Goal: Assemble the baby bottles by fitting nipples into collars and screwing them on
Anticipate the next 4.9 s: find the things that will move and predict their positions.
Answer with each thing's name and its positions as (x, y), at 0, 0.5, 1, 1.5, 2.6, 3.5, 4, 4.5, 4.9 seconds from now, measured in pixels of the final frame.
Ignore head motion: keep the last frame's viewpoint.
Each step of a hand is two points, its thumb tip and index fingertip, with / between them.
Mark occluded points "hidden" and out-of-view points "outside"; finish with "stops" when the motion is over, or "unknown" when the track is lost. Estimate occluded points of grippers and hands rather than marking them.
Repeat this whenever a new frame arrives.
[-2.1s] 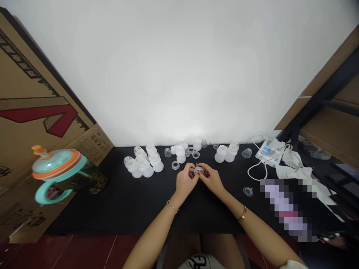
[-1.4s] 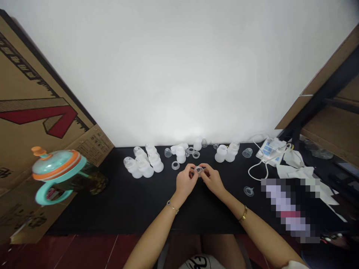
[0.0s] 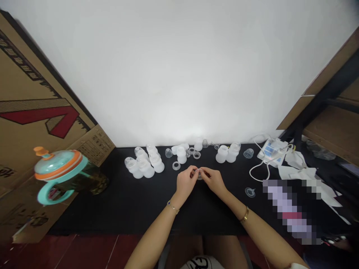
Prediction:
bottle collar with clear nipple: (200, 174) (200, 173) (199, 170) (197, 170) (199, 170) (202, 166) (207, 164) stops
frosted white baby bottle: (182, 155) (182, 155) (182, 155) (182, 155) (182, 155) (182, 154) (189, 164) stops
left hand: (198, 170)/(198, 171) (198, 172)/(200, 171) (198, 172)/(199, 167) (196, 169)/(195, 168) (196, 165)/(198, 168) (185, 157)/(178, 151) (188, 162)/(190, 160) stops
right hand: (201, 171)/(197, 173) (200, 172)/(197, 171) (201, 172)/(198, 167) (198, 172)/(197, 165) (201, 168)/(199, 166) (205, 164)/(204, 163) (211, 161)/(207, 162) stops

